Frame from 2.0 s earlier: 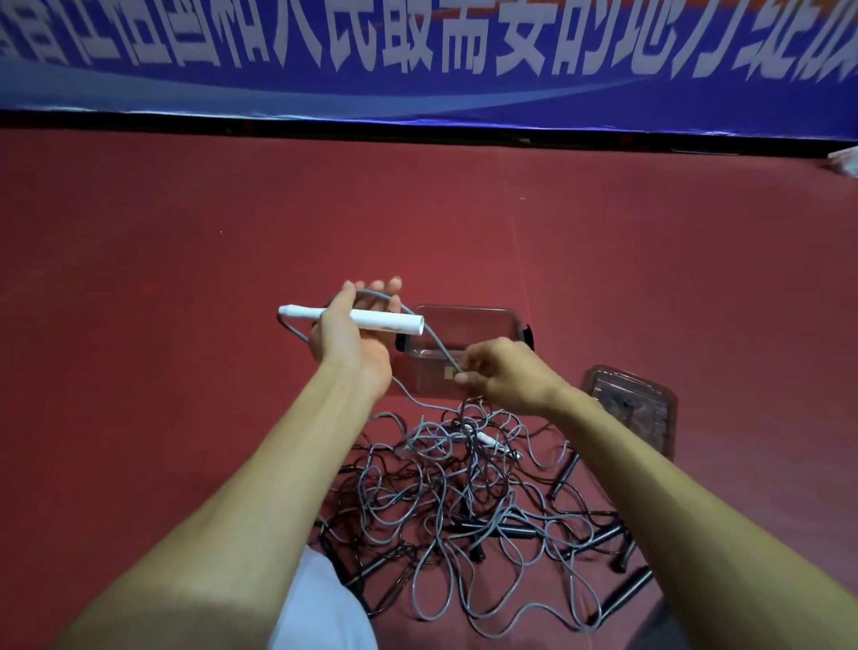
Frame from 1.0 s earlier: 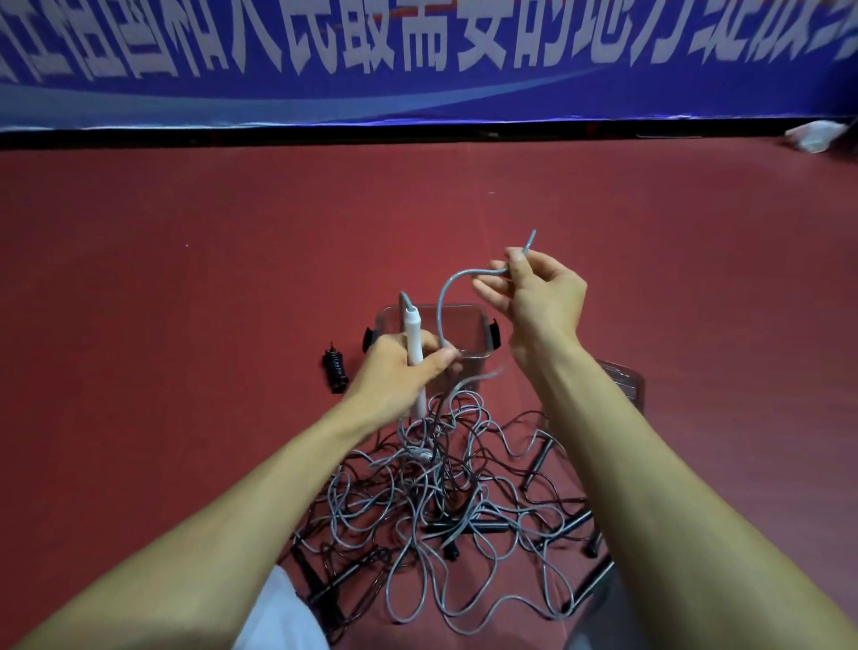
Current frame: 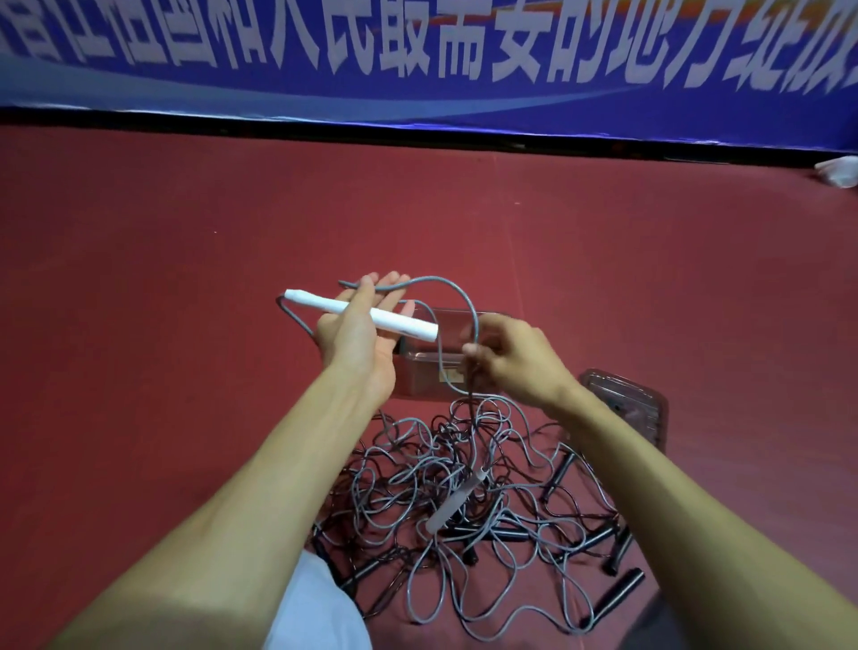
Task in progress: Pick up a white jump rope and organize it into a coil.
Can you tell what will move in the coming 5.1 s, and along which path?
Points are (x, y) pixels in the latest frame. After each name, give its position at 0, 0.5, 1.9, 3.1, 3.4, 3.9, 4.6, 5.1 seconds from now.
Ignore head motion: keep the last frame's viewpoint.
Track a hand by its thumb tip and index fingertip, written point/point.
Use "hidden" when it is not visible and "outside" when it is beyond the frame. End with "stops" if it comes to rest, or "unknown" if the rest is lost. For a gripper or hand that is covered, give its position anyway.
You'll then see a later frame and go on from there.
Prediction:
white-handled jump rope with gray cord: (378, 316) (463, 363) (484, 341) (475, 291) (390, 268) (358, 281) (504, 381) (499, 356)
left hand: (374, 283)/(381, 280) (475, 399)/(481, 389) (471, 356)/(460, 351) (477, 317)/(467, 349) (416, 266)/(418, 285) (381, 268)/(385, 289) (504, 361)/(457, 410) (475, 345)/(477, 363)
right hand: (465, 349)/(462, 347) (528, 277)/(533, 292) (510, 316)/(519, 352) (507, 322)/(536, 358) (473, 398)/(495, 416) (470, 382)/(491, 406) (515, 358)/(548, 359) (522, 358)/(528, 356)

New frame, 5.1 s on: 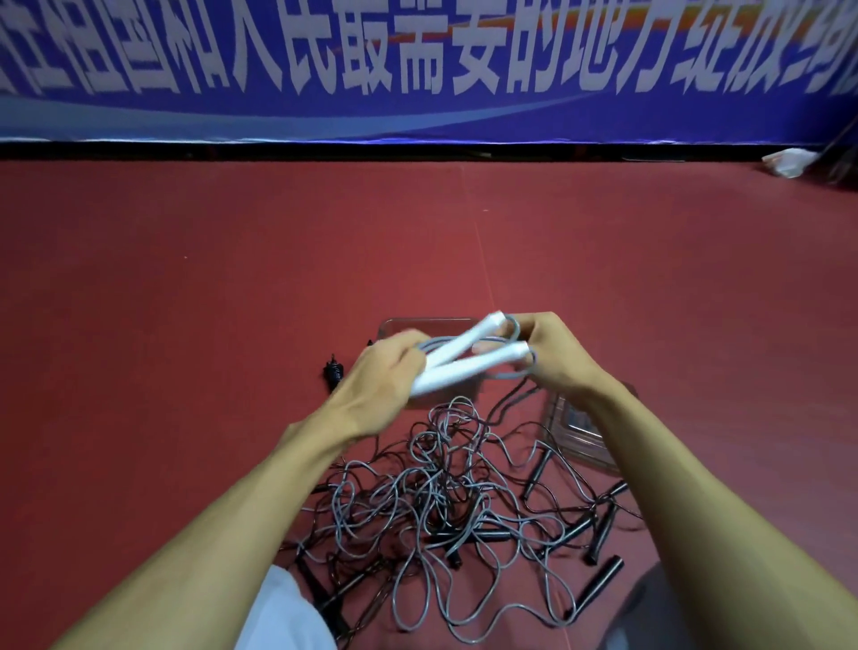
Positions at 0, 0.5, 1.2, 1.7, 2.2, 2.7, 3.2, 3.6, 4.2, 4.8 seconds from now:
white-handled jump rope with gray cord: (453, 359) (365, 334) (436, 408) (442, 339) (384, 319) (413, 385) (471, 409) (432, 320) (398, 360) (441, 432)
left hand: (426, 351)/(431, 368) (340, 330)/(346, 359) (443, 434)/(402, 416) (418, 380)/(447, 361) (372, 349)/(389, 343) (412, 412)/(388, 396) (466, 437)/(447, 419) (414, 359)/(425, 302) (389, 390)/(378, 375) (431, 464)/(432, 424)
right hand: (477, 359)/(482, 357) (427, 414)/(426, 408) (457, 362)/(476, 349) (481, 326)/(477, 322) (451, 406)/(469, 421) (443, 360)/(450, 370) (468, 353)/(480, 346) (458, 336)/(452, 354) (445, 384)/(463, 399) (433, 382)/(451, 369)

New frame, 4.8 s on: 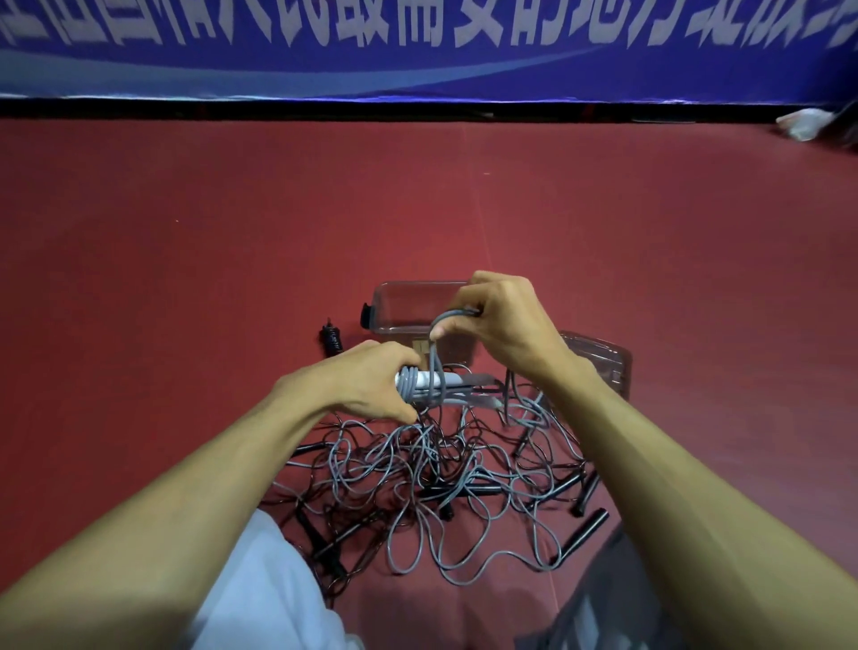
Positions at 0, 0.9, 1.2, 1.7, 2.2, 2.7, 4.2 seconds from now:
white-handled jump rope with gray cord: (432, 385) (420, 275) (395, 293) (410, 347) (447, 377) (448, 327) (441, 361)
left hand: (422, 415)/(424, 379) (408, 301)/(426, 253) (389, 318)/(387, 309) (405, 371)/(399, 346) (459, 406)/(437, 371) (430, 347)/(422, 354) (441, 376)/(417, 363)
right hand: (424, 334)/(443, 323) (442, 294)/(450, 334) (436, 342)/(477, 357) (427, 353)/(428, 345) (421, 352)/(457, 322) (459, 276)/(463, 288) (447, 328)/(478, 322)

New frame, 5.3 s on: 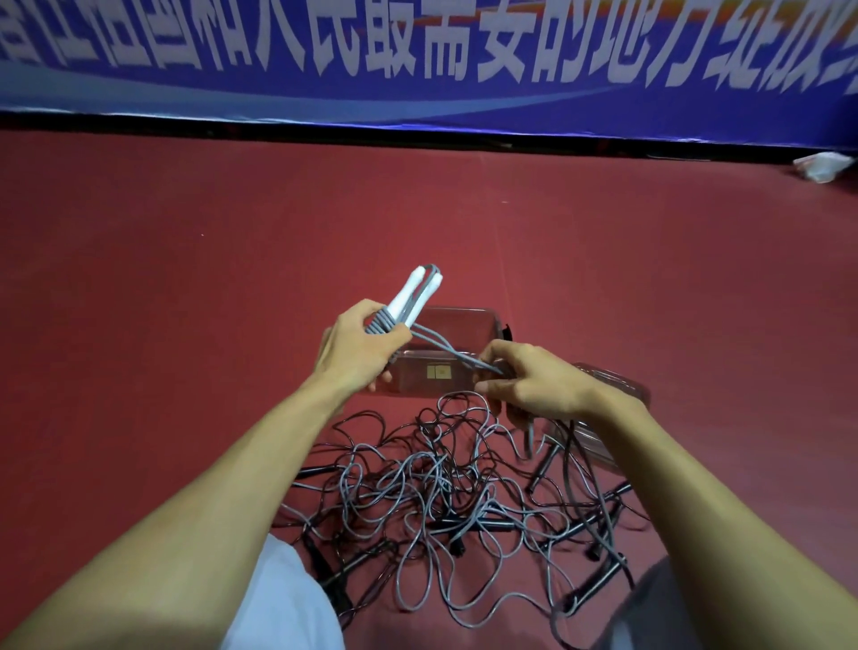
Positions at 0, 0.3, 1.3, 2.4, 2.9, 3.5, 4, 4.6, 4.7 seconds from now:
white-handled jump rope with gray cord: (399, 310) (431, 356) (465, 334) (456, 380) (470, 355) (409, 322) (388, 308) (467, 404) (472, 403)
left hand: (403, 328)/(401, 316) (420, 377)/(427, 352) (466, 354)/(475, 340) (451, 398)/(461, 369) (488, 369)/(479, 373) (419, 293)/(432, 290) (404, 305)/(391, 287) (503, 432)/(469, 395) (508, 423)/(484, 391)
right hand: (477, 385)/(481, 380) (467, 393)/(454, 394) (488, 329)/(499, 366) (481, 368)/(473, 373) (496, 334)/(494, 320) (457, 330)/(472, 374) (466, 351)/(480, 388) (472, 346)/(464, 346) (477, 339)/(476, 334)

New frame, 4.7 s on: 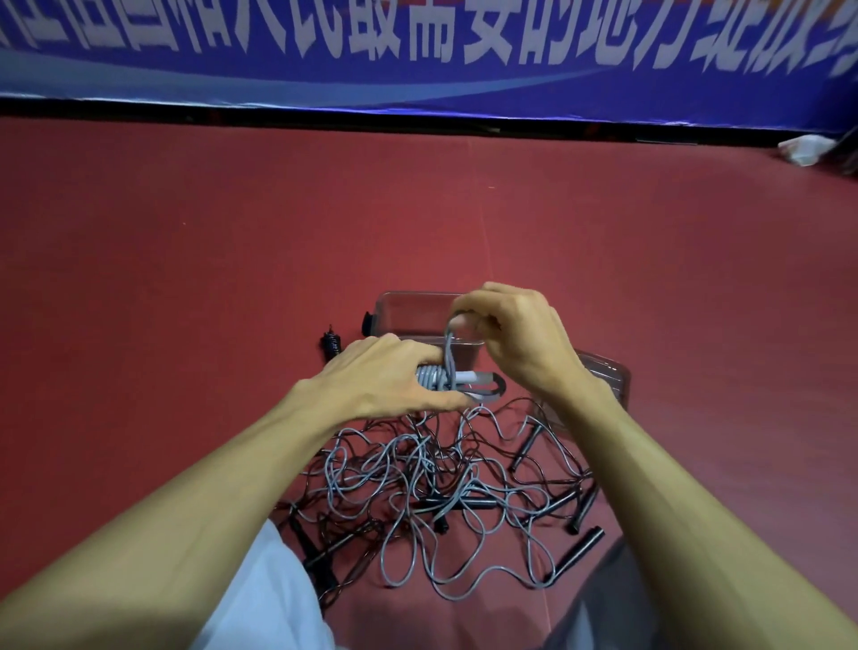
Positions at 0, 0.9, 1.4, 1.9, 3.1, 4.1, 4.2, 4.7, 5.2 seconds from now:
white-handled jump rope with gray cord: (444, 379) (384, 302) (407, 359) (435, 361) (403, 346) (395, 342) (394, 344) (416, 334) (423, 352)
left hand: (478, 397)/(457, 369) (409, 313)/(385, 297) (417, 371)/(429, 332) (467, 379)/(455, 368) (428, 311)/(442, 312) (416, 298)/(427, 332) (421, 301)/(429, 326) (447, 334)/(441, 305) (445, 359)/(437, 344)
right hand: (448, 317)/(448, 313) (443, 347)/(459, 364) (434, 353)/(429, 352) (439, 304)/(452, 307) (471, 266)/(445, 278) (450, 283)/(446, 275) (447, 296)/(450, 280) (434, 322)/(445, 302) (472, 287)/(479, 305)

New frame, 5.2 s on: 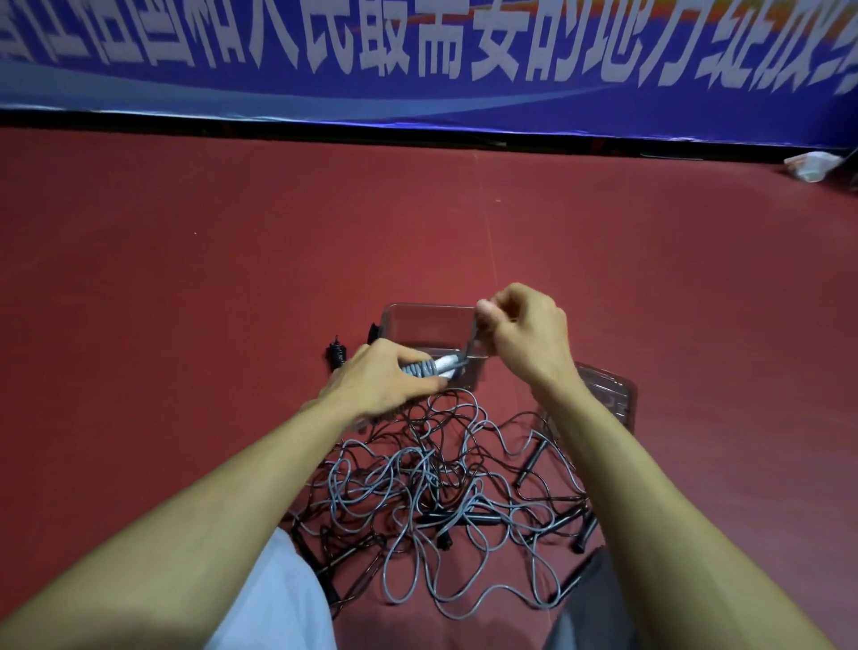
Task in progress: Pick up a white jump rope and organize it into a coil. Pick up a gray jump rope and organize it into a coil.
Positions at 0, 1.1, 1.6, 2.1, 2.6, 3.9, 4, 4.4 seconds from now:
white-handled jump rope with gray cord: (429, 367) (315, 355) (315, 362) (308, 370) (308, 370) (308, 370) (308, 370) hidden
black-handled jump rope with gray cord: (308, 463) (308, 463) (308, 463) (308, 463) (304, 463) (345, 312) (359, 310) (368, 266)
left hand: (451, 375)/(444, 360) (326, 357)/(321, 365) (323, 380)/(315, 372) (297, 393)/(304, 390) (295, 468)/(297, 458) (336, 312)/(357, 325) (353, 309)/(375, 320) (386, 267)/(393, 286)
right hand: (479, 305)/(485, 322) (360, 341)/(360, 333) (357, 392)/(352, 389) (321, 408)/(318, 410) (303, 445)/(303, 448) (381, 278)/(372, 295) (391, 288)/(386, 308) (422, 325)/(435, 352)

